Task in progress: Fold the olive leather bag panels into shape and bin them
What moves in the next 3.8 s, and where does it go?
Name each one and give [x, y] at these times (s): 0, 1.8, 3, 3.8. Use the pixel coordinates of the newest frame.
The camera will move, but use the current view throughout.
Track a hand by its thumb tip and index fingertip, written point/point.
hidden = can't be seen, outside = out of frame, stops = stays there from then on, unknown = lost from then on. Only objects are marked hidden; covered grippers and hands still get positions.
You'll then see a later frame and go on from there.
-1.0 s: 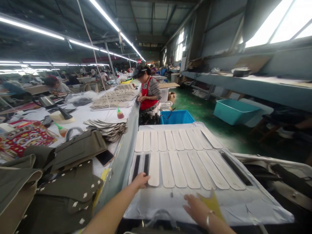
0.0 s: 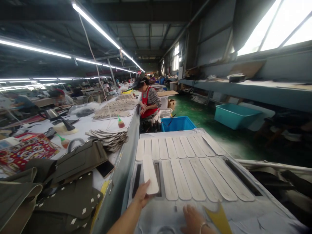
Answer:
cream oblong base panel: [150, 174] outside outside outside
right hand: [185, 229]/[184, 210] outside outside outside

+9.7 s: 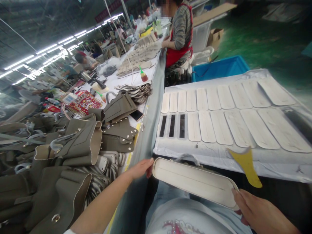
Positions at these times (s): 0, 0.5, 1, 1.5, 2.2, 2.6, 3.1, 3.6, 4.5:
olive leather bag body: [195, 183] [195, 183] [196, 181] [193, 180] [185, 179] [185, 179] [184, 178] [188, 177] [196, 186]
cream oblong base panel: [195, 183] [195, 183] [196, 182] [193, 181] [185, 180] [185, 180] [184, 179] [188, 180] [196, 188]
left hand: [154, 159]/[152, 172] [154, 169]/[149, 170] [155, 159]/[152, 169] [159, 163]/[150, 169] [220, 221]/[224, 197] [222, 225]/[223, 197] [223, 224]/[224, 196] [154, 162]/[153, 157] [199, 179]/[213, 181]

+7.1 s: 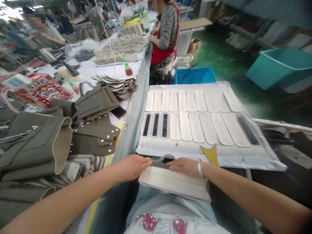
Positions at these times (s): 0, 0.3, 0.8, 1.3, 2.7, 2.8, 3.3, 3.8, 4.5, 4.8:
olive leather bag body: [173, 175] [174, 178] [173, 183] [175, 183] [169, 179] [168, 178] [166, 177] [177, 181] [176, 178] [182, 187]
cream oblong base panel: [174, 182] [174, 183] [173, 184] [173, 181] [169, 178] [168, 176] [166, 177] [177, 181] [176, 180] [182, 184]
yellow plastic scraper: [211, 155] [211, 155] [211, 155] [211, 155] [211, 155] [211, 155] [211, 155] [211, 155] [222, 159] [216, 188]
left hand: [144, 169]/[153, 164] [173, 193]/[177, 185] [187, 201]/[187, 203] [187, 195]/[185, 196] [152, 182]/[151, 181] [144, 179]/[145, 181] [137, 177]/[139, 178] [160, 180]/[162, 163] [198, 206]/[199, 172] [212, 165]/[213, 181]

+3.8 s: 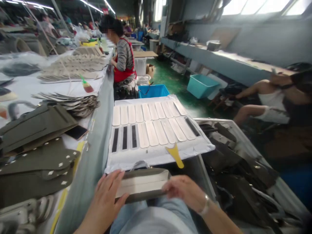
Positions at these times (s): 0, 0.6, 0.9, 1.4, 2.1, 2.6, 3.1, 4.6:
olive leather bag body: [142, 185] [142, 183] [146, 188] [142, 188] [143, 190] [149, 193] [145, 186] [137, 181]
cream oblong base panel: [142, 184] [143, 184] [146, 185] [142, 186] [143, 190] [149, 191] [144, 186] [137, 182]
yellow plastic scraper: [175, 155] [179, 153] [177, 178] [172, 175] [173, 175] [177, 182] [185, 189] hidden
left hand: [127, 191]/[127, 172] [163, 200]/[161, 169] [166, 159]/[170, 171] [157, 148]/[158, 156] [166, 164]/[162, 174] [172, 176]/[167, 182] [169, 203]/[164, 168] [156, 185]/[167, 171]
right hand: [168, 178]/[162, 187] [179, 158]/[180, 159] [184, 174]/[190, 179] [167, 161]/[173, 169] [163, 163]/[168, 169] [166, 169]/[171, 175] [181, 179]/[182, 190] unknown

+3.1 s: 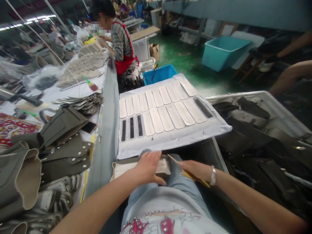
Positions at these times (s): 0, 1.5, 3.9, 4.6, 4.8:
olive leather bag body: [141, 170] [135, 166] [136, 173] stops
cream oblong base panel: [140, 170] [135, 166] [135, 170] [133, 169] [133, 169]
yellow plastic scraper: [188, 173] hidden hidden [181, 156] [180, 156]
left hand: [164, 185]/[162, 154] [153, 169]/[162, 157] [160, 175]/[159, 157] [159, 173]/[158, 156] [159, 172]/[158, 156]

